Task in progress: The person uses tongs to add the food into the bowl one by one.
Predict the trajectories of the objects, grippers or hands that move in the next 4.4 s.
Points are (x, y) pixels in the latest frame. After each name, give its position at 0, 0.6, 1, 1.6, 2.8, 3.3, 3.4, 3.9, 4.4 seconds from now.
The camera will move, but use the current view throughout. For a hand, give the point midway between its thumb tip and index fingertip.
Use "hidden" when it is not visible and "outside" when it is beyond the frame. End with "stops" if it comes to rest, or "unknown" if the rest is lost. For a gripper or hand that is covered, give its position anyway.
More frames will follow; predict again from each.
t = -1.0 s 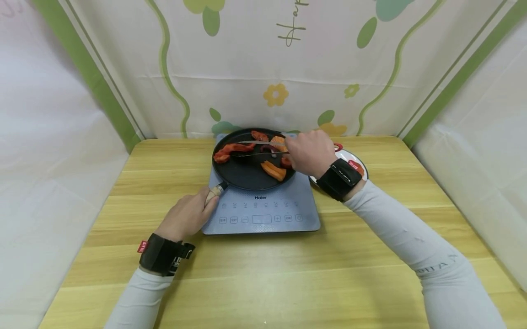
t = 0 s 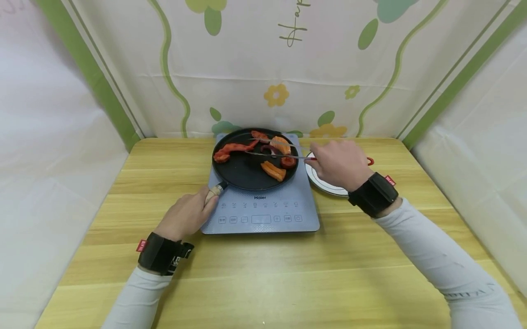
metal tongs with red handles: (296, 154) (308, 157) (317, 160) (328, 163) (354, 175) (360, 177) (362, 177) stops
right hand: (316, 162) (333, 168) (348, 175) (360, 183) (378, 200) (383, 201) stops

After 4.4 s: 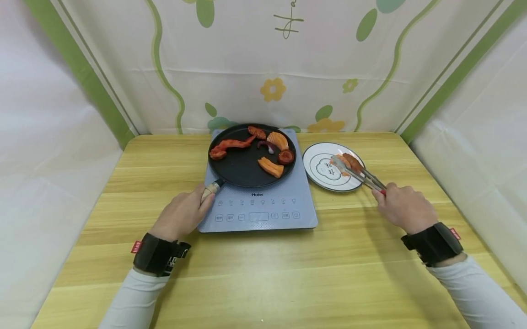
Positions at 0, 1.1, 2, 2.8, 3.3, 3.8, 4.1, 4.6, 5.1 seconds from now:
right hand: (383, 198) (378, 201) (376, 203) (375, 205) stops

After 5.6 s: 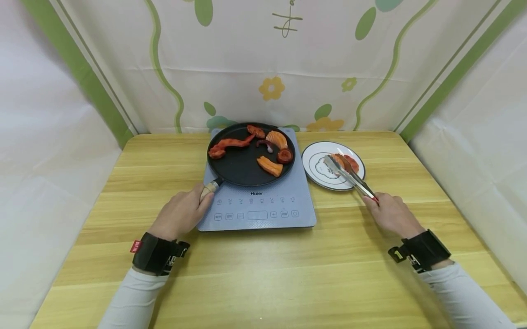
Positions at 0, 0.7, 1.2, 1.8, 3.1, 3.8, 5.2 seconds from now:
metal tongs with red handles: (354, 177) (353, 177) (353, 176) (351, 176) (348, 175) (347, 173) (342, 171)
striped orange salmon slice: (338, 162) (338, 161) (337, 161) (334, 160) (330, 157) (329, 155) (321, 152)
right hand: (373, 205) (374, 205) (373, 205) (371, 205) (370, 202) (369, 201) (365, 199)

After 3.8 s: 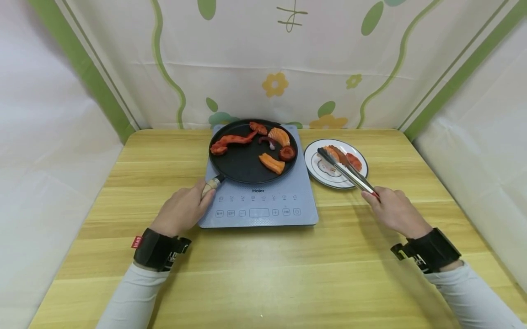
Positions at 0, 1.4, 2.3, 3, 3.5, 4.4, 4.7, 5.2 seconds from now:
metal tongs with red handles: (350, 172) (345, 170) (340, 168) (333, 167) (324, 168) (306, 167) (299, 167) (292, 167)
striped orange salmon slice: (332, 154) (324, 150) (317, 148) (308, 148) (298, 150) (279, 151) (272, 152) (265, 151)
right hand: (372, 201) (368, 198) (363, 196) (358, 196) (349, 195) (332, 194) (326, 193) (319, 193)

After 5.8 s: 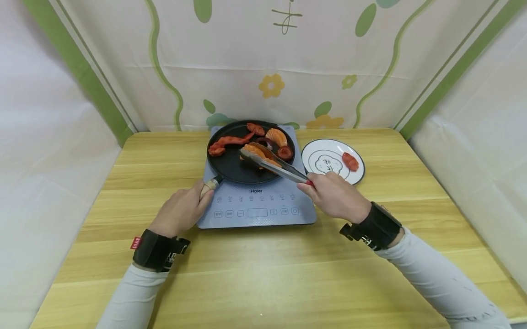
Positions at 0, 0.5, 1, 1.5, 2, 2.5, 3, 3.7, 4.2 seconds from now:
metal tongs with red handles: (280, 165) (274, 164) (269, 163) (266, 162) (265, 162) (264, 162) (264, 162) (266, 159) (269, 158)
striped orange salmon slice: (254, 153) (248, 152) (244, 152) (242, 152) (242, 152) stops
right hand: (306, 191) (298, 189) (293, 186) (290, 184) (288, 184) (287, 183) (287, 183) (289, 181) (292, 181)

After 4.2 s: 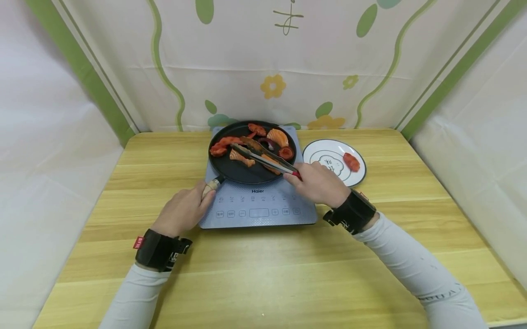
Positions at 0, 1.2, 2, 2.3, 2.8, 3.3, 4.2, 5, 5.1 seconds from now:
metal tongs with red handles: (270, 159) (289, 160) (302, 161) (308, 162) (322, 165) (331, 167) (350, 170) (368, 174) (369, 175)
right hand: (293, 181) (312, 184) (327, 187) (331, 189) (345, 190) (354, 195) (375, 200) (392, 203) (393, 203)

